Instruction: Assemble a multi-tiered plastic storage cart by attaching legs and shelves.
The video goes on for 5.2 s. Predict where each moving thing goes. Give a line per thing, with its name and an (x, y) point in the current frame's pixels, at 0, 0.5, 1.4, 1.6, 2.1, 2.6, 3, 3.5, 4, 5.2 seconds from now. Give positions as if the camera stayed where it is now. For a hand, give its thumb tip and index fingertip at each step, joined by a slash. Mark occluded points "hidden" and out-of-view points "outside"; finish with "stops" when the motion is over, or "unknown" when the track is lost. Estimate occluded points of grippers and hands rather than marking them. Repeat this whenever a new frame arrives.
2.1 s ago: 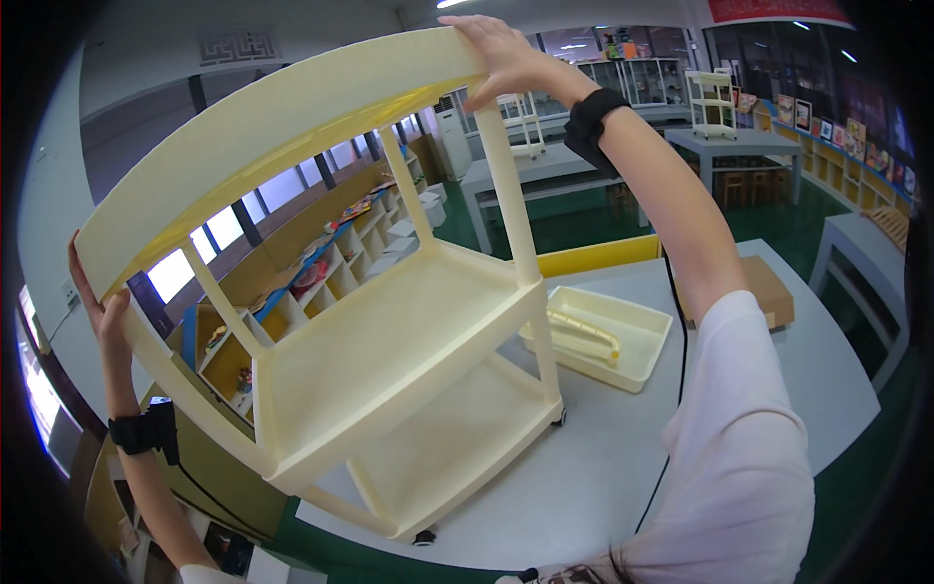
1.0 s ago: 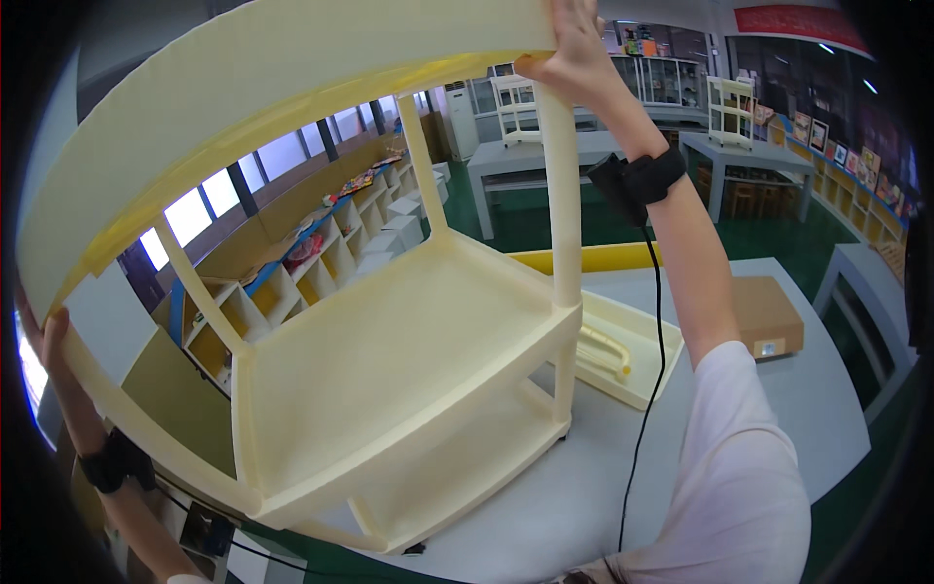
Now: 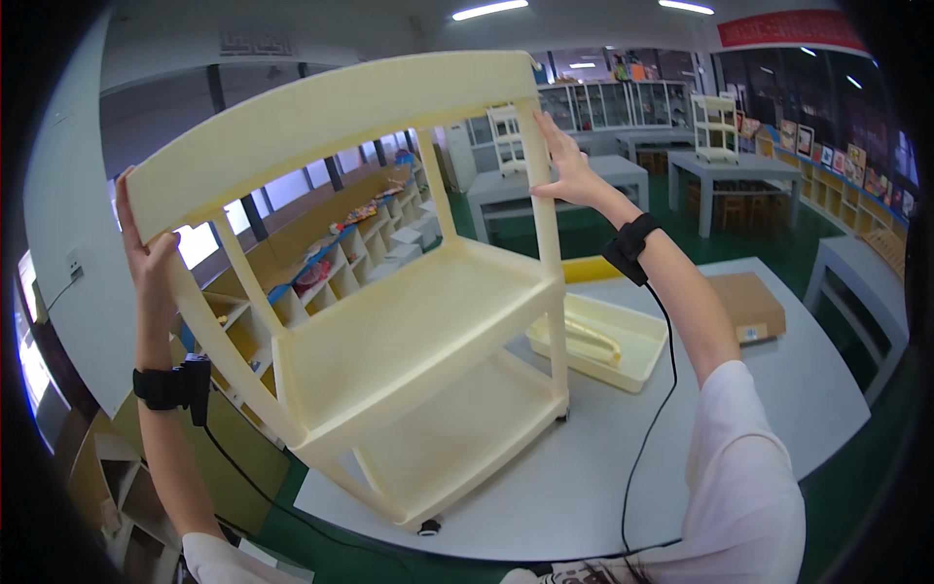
cream three-tier plastic cart: (409, 333) (413, 336) (404, 323) (404, 323) (417, 332) (405, 335) (382, 343) (403, 357) (438, 366) (538, 325)
left hand: (173, 236)/(128, 175) (173, 227)/(130, 173) (159, 252)/(126, 159) (168, 256)/(129, 191) (260, 309)/(251, 296) (241, 330)/(234, 322) (241, 368)/(229, 353) (287, 415)/(271, 356) (327, 432)/(305, 348) (534, 388)/(462, 308)
right hand: (536, 191)/(539, 112) (540, 304)/(558, 218) (281, 417)/(266, 322) (275, 458)/(251, 359) (280, 427)/(275, 362) (297, 454)/(290, 384) (402, 429)/(372, 352) (517, 292)/(504, 276) (587, 300)/(587, 287) (607, 363)/(604, 361)

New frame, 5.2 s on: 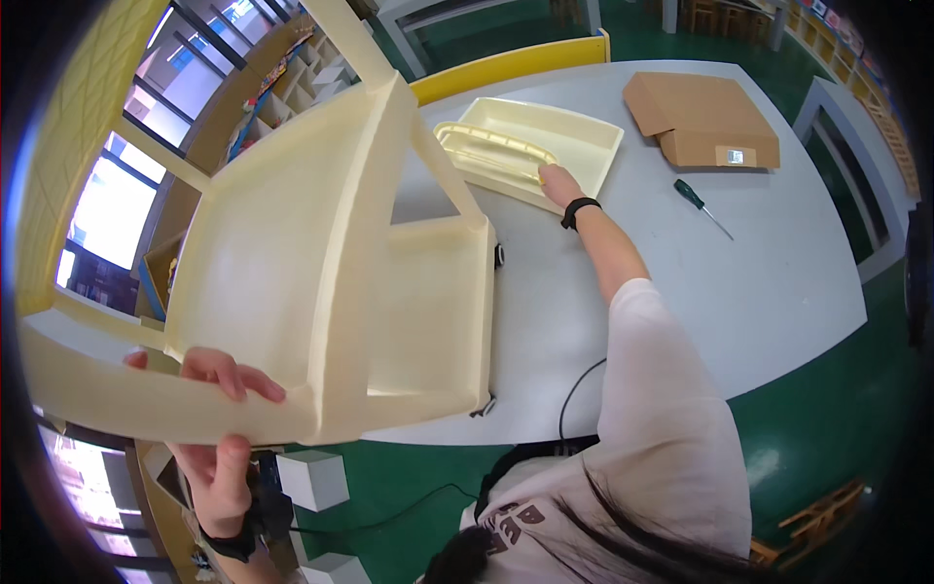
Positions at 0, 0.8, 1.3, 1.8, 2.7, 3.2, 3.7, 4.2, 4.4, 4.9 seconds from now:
cream three-tier plastic cart: (292, 255) (312, 252) (318, 247) (321, 235) (321, 231) (320, 239) (313, 234) (302, 257) (305, 254) (302, 247)
cream plastic drawer tray: (536, 150) (536, 150) (536, 150) (536, 150) (536, 150) (536, 150) (536, 150) (531, 158) (535, 157) (550, 164)
cream plastic cart handle: (493, 150) (580, 201) (609, 279) (607, 287) (589, 280) (595, 266) stops
left hand: (237, 437)/(158, 318) (243, 365)/(179, 260) (243, 356)/(181, 250) (239, 354)/(202, 247) (244, 370)/(194, 254) (247, 376)/(196, 257) (249, 379)/(191, 268) (245, 402)/(181, 290) (245, 410)/(184, 297) (235, 400)/(185, 289)
right hand: (548, 182)/(545, 178) (635, 284)/(641, 275) (659, 366)/(664, 353) (659, 363)/(661, 348) (652, 353)/(657, 342) (665, 337)/(668, 328) (634, 270)/(620, 224) (604, 187)/(602, 189) (604, 190)/(604, 185) (582, 205)/(595, 191)

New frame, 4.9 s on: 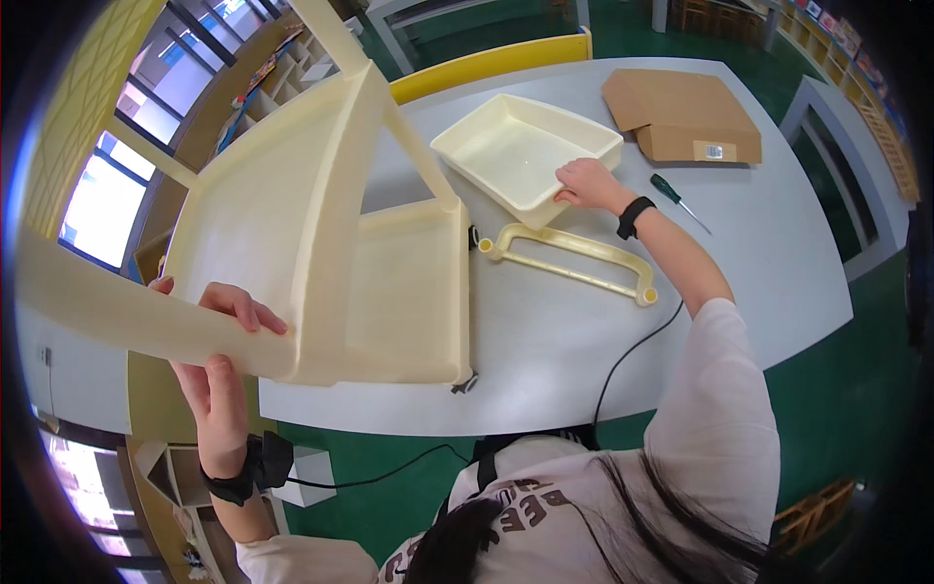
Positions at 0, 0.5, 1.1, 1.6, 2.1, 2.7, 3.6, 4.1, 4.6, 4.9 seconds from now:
cream three-tier plastic cart: (285, 234) (292, 222) (298, 227) (214, 312) stops
cream plastic drawer tray: (525, 156) (566, 179) (587, 213) (626, 255) (630, 396) hidden outside (208, 568) (142, 439) (123, 357)
left hand: (215, 356)/(176, 262) (214, 322)/(187, 251) (216, 308)/(195, 234) (253, 344)/(155, 329) (547, 362)/(548, 334) (478, 515)/(411, 499) (157, 427)/(184, 405) (190, 489)/(181, 468) (188, 515)/(163, 493) (129, 444)/(114, 418)
right hand: (557, 196)/(570, 182) (510, 188)/(540, 167) (524, 204)/(568, 177) (571, 205)/(619, 184) (568, 352)/(633, 320) (730, 529)/(811, 537) unknown

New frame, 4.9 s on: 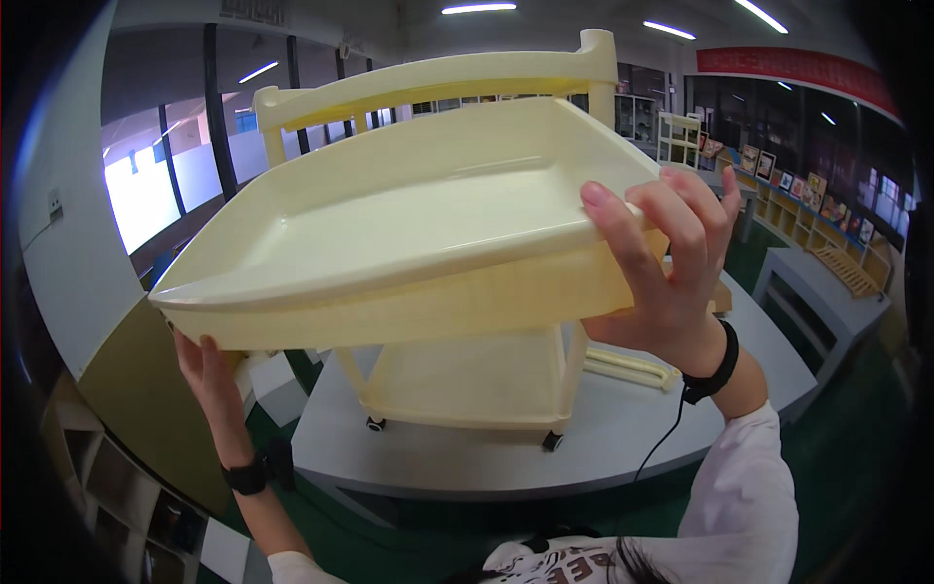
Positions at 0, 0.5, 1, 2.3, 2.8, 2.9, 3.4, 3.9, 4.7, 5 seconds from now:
cream three-tier plastic cart: (467, 358) (467, 358) (467, 358) (467, 358) (467, 358) (467, 358) (467, 358) (467, 358) (467, 358) (383, 256)
cream plastic drawer tray: (423, 234) (422, 186) (401, 162) (407, 190) (393, 178) (399, 185) (401, 168) (390, 163) (403, 134) (420, 134)
left hand: (200, 335)/(187, 304) (216, 256)/(206, 230) (195, 235)/(205, 208) (292, 207)/(296, 198) (288, 215)/(293, 204) (287, 215)/(291, 204) (279, 208)/(284, 197) (273, 182)/(280, 173) (261, 155)/(291, 147) (298, 152)/(293, 153)
right hand: (579, 269)/(582, 198) (588, 234)/(583, 148) (585, 165)/(577, 61) (600, 169)/(623, 86) (585, 166)/(641, 69) (578, 172)/(622, 72) (573, 155)/(580, 61) (591, 152)/(601, 63) (587, 136)/(559, 66) (565, 134)/(551, 74)

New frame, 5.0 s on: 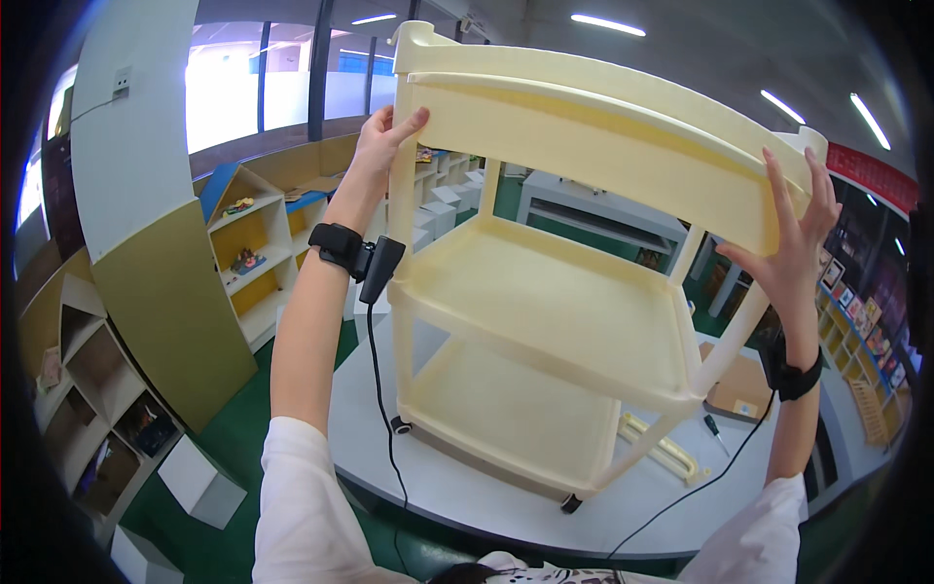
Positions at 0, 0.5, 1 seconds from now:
cream three-tier plastic cart: (543, 310) (552, 308) (584, 304)
right hand: (747, 223)/(772, 160) (766, 195)/(822, 167) (751, 214)/(755, 208)

